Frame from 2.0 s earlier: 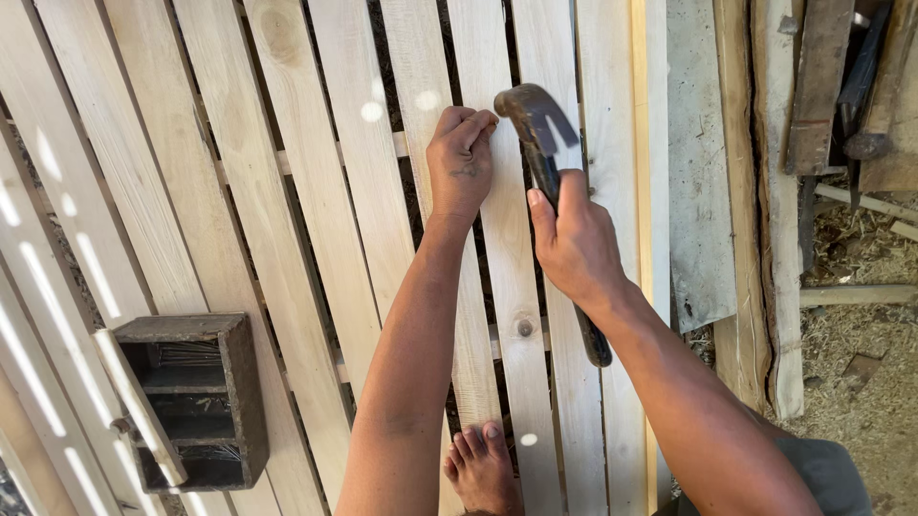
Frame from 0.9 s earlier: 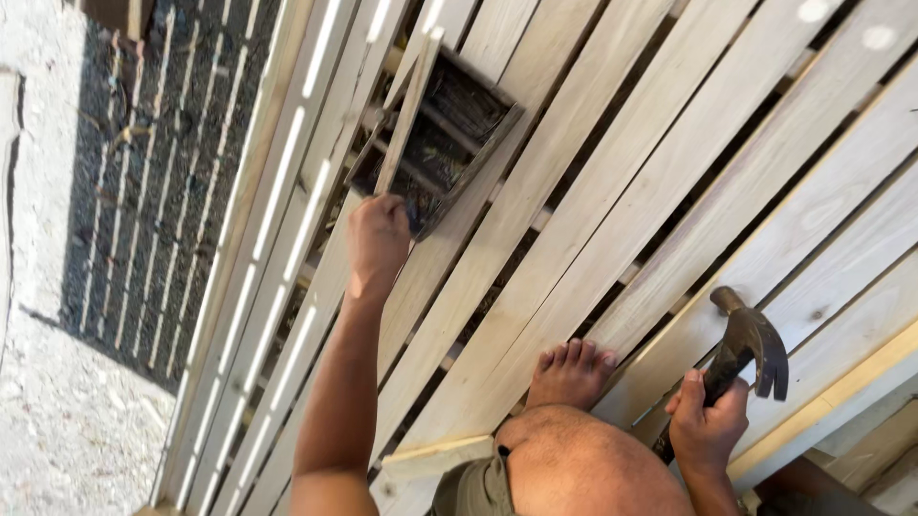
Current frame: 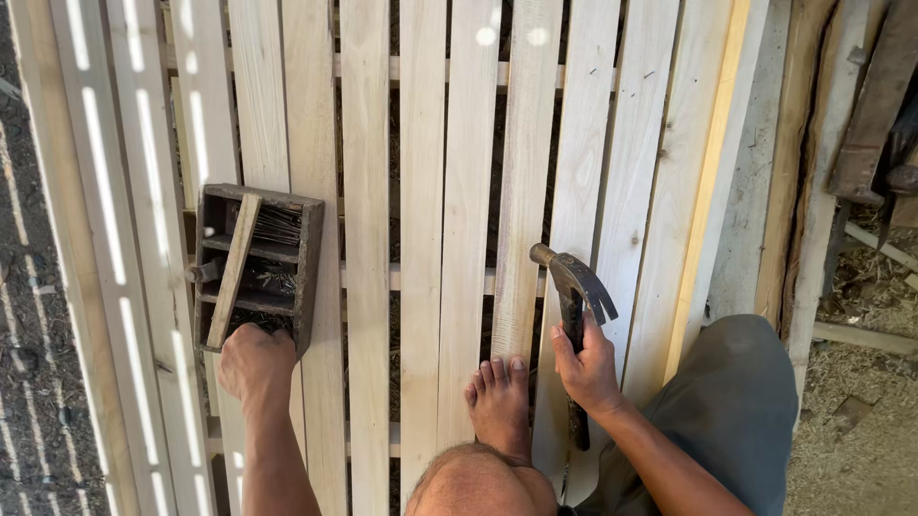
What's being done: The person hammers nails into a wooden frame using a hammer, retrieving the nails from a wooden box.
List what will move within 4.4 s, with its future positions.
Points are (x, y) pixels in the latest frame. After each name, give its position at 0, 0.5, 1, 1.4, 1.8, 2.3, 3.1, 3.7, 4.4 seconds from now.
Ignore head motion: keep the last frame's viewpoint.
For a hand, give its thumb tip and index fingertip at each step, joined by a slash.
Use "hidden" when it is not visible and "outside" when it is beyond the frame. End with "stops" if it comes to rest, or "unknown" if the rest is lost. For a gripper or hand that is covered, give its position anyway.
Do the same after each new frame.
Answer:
claw hammer with black handle: (572, 327) (644, 339) (617, 322) (636, 249) (654, 150) (626, 153) (624, 253) (603, 291) (591, 298)
thin steel nail: hidden hidden (501, 128) (546, 83) (543, 74) (538, 80) (532, 86) stops
left hand: (281, 339)/(272, 352) (430, 255)/(432, 238) (504, 134)/(506, 131) (532, 92)/(537, 89) (528, 88)/(536, 82) (527, 95)/(532, 89) (472, 204)/(477, 202) (288, 317)/(287, 320) (309, 313)/(295, 317)
right hand: (555, 331)/(560, 328) (618, 337)/(621, 338) (597, 325)/(599, 329) (616, 251)/(619, 258) (624, 177)/(632, 177) (589, 166)/(600, 167) (603, 258)/(609, 259) (586, 299)/(599, 305) (574, 312)/(585, 316)

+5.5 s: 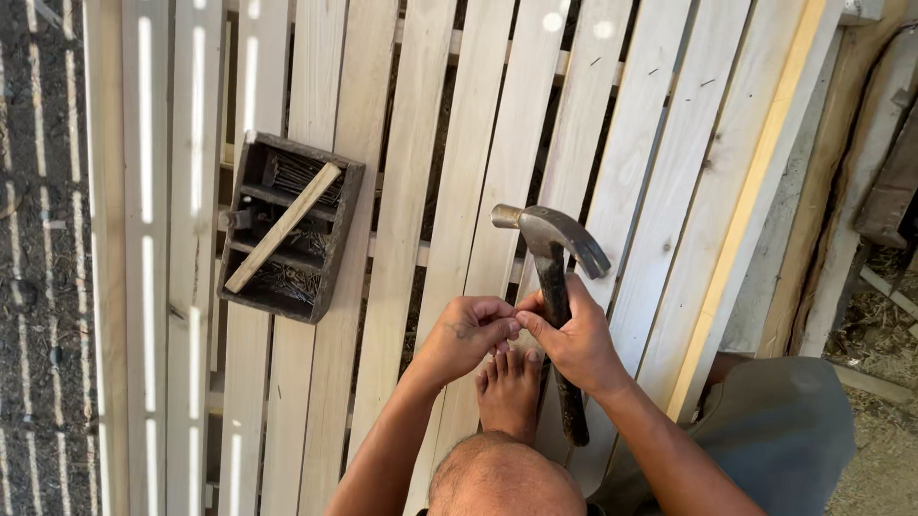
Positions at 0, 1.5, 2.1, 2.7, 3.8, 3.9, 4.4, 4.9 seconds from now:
claw hammer with black handle: (555, 301) (646, 228) (644, 170) (605, 126) (594, 243) (598, 238) (597, 231) (594, 188)
thin steel nail: (515, 315) (542, 79) (545, 59) stops
thin steel nail: hidden hidden hidden hidden (561, 226) (562, 225) (559, 234) (469, 40)
left hand: (516, 324)/(519, 327) (540, 83)/(544, 78) (540, 65)/(545, 60) (537, 68)/(543, 58) (550, 229)/(567, 204) (552, 235)/(569, 208) (559, 259)/(559, 243) (477, 64)/(478, 59)
right hand: (520, 313)/(534, 299) (618, 221)/(626, 231) (629, 165)/(628, 176) (582, 126)/(601, 111) (562, 245)/(577, 240) (569, 243)/(580, 237) (575, 237)/(586, 231) (562, 187)/(580, 196)

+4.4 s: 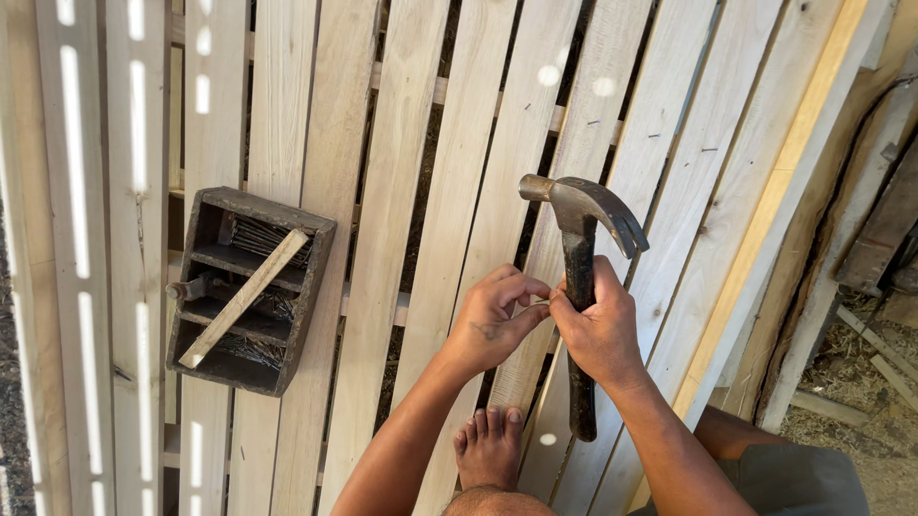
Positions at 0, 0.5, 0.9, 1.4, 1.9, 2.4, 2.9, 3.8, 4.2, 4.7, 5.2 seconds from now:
claw hammer with black handle: (579, 287) (577, 247) (565, 198) (518, 150) (511, 155) (520, 185) (602, 259) (477, 293) (477, 282) (489, 289) (514, 293)
thin steel nail: (542, 302) (435, 96) (438, 72) (431, 65) (430, 63) hidden hidden (394, 143) stops
thin steel nail: hidden hidden hidden hidden hidden hidden hidden (439, 290) (440, 270) (453, 288) (399, 174)
left hand: (540, 312)/(540, 296) (449, 105)/(450, 101) (448, 91)/(452, 86) (448, 92)/(449, 87) (450, 99)/(450, 94) (439, 94)/(436, 91) (521, 351)/(538, 341) (431, 278)/(438, 279) (421, 261)/(426, 258) (442, 293)/(447, 284) (400, 176)/(404, 169)
right hand: (557, 292)/(568, 288) (544, 246)/(562, 254) (533, 196)/(554, 203) (497, 166)/(515, 132) (489, 167)/(515, 150) (508, 199)/(525, 170) (582, 246)/(594, 230) (440, 297)/(456, 292) (444, 276)/(459, 272) (456, 284)/(471, 280) (485, 288)/(496, 296)

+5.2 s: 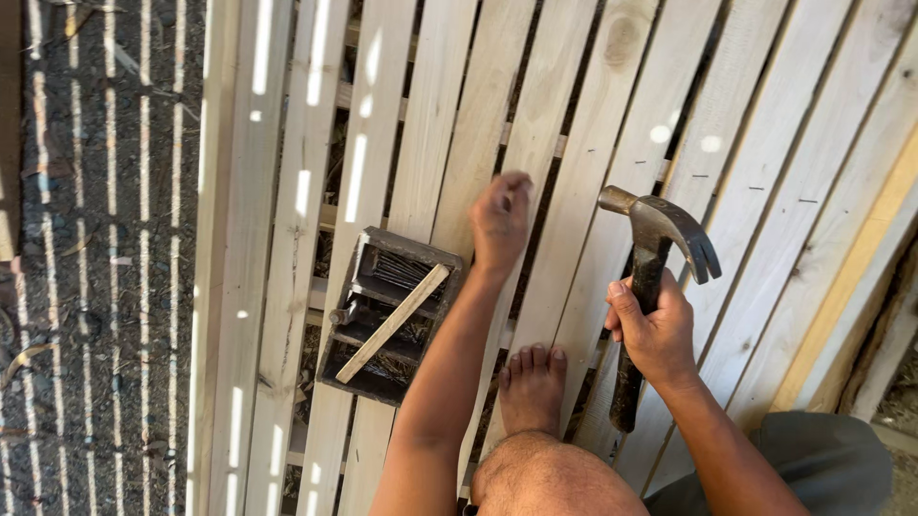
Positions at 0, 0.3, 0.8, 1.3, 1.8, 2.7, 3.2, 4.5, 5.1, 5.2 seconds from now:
claw hammer with black handle: (643, 294) (632, 311) (632, 300) (616, 312) (618, 307) (557, 270) (532, 205) (473, 113) (480, 119) (508, 158)
thin steel nail: (525, 182) (527, 145) (530, 187) (479, 159) (434, 221) hidden hidden hidden hidden hidden
left hand: (525, 184)/(529, 177) (519, 144)/(523, 140) (516, 179)/(517, 178) (462, 155)/(467, 169) (419, 209)/(421, 224) (400, 97)/(399, 92) (411, 102)/(400, 109) (412, 99)/(404, 112) (411, 101)/(400, 104) (415, 105)/(402, 103)
right hand: (616, 287)/(622, 296) (606, 302)/(612, 311) (604, 292)/(612, 301) (589, 302)/(597, 309) (590, 297)/(598, 307) (532, 264)/(542, 274) (505, 200)/(520, 210) (450, 121)/(465, 102) (458, 124)/(477, 121) (492, 162)/(502, 136)

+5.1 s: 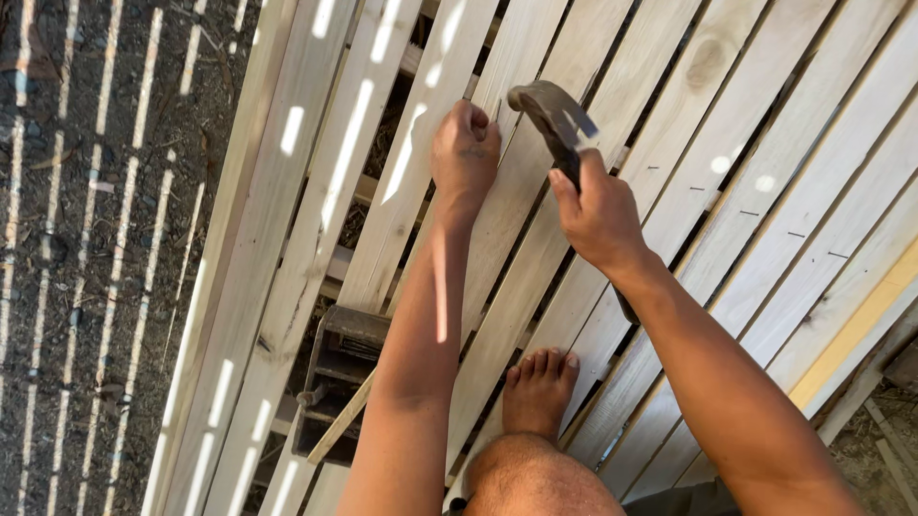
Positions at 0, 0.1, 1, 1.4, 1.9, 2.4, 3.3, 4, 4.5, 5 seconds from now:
claw hammer with black handle: (574, 175) (595, 224) (631, 410) (624, 404) (663, 364) (635, 266) (657, 424) (650, 432) (641, 418) (646, 389)
thin steel nail: hidden hidden (568, 176) (578, 156) (583, 162) stops
thin steel nail: hidden hidden hidden hidden hidden hidden (524, 321) (541, 394) (528, 308) (561, 164)
left hand: (495, 128)/(483, 129) (495, 132)/(483, 127) (582, 200)/(587, 189) (588, 171)/(597, 165) (596, 179)/(604, 176) (598, 177)/(604, 172) (519, 321)/(527, 308) (540, 388)/(552, 388) (532, 295)/(534, 294) (559, 169)/(565, 165)
right hand: (551, 176)/(568, 174) (579, 225)/(592, 198) (618, 396)/(619, 404) (609, 392)/(607, 400) (647, 360)/(642, 352) (622, 259)/(642, 254) (646, 409)/(640, 409) (639, 424)/(631, 426) (635, 413)/(625, 418) (637, 387)/(628, 393)

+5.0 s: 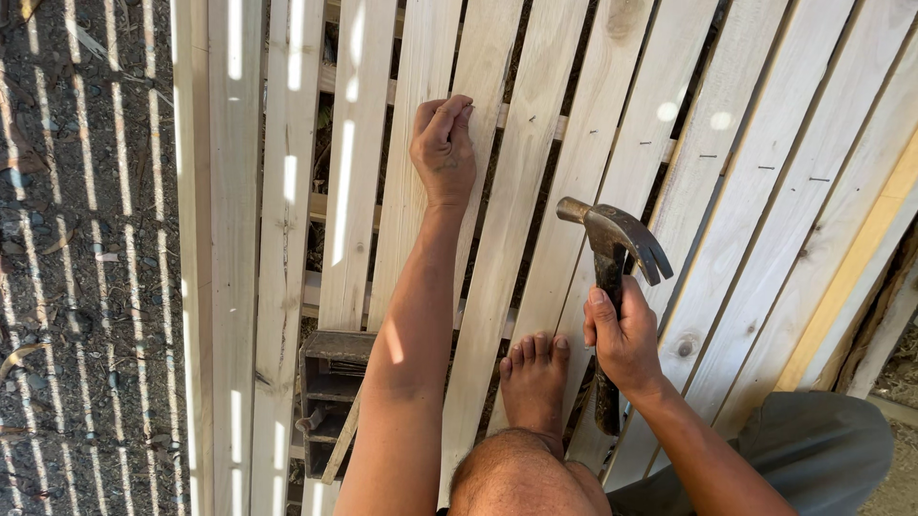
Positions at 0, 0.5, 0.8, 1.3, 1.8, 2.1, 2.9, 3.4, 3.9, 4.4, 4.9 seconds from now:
claw hammer with black handle: (608, 294) (575, 192) (518, 153) (538, 151) (582, 296) (595, 342) (502, 370) (524, 380) (519, 373) (520, 368) (510, 316)
thin steel nail: (469, 105) (471, 100) (467, 106) (447, 113) (427, 121) stops
thin steel nail: hidden hidden hidden hidden hidden hidden hidden hidden (355, 318) (362, 120) (366, 115)
left hand: (465, 109)/(469, 103) (464, 105)/(465, 96) (461, 103)/(462, 96) (462, 98)/(464, 96) (402, 210)/(402, 207) (234, 482)/(250, 473) (360, 477)/(346, 481) (359, 475)/(353, 490) (345, 320)/(338, 331) (357, 121)/(356, 117) (361, 116)/(363, 111)
right hand: (597, 293)/(595, 305) (557, 210)/(562, 200) (497, 157)/(524, 152) (511, 172)/(529, 149) (555, 290)/(560, 282) (569, 355)/(576, 346) (491, 391)/(494, 370) (502, 391)/(504, 366) (496, 379)/(512, 369) (501, 373)/(509, 361) (486, 326)/(496, 321)

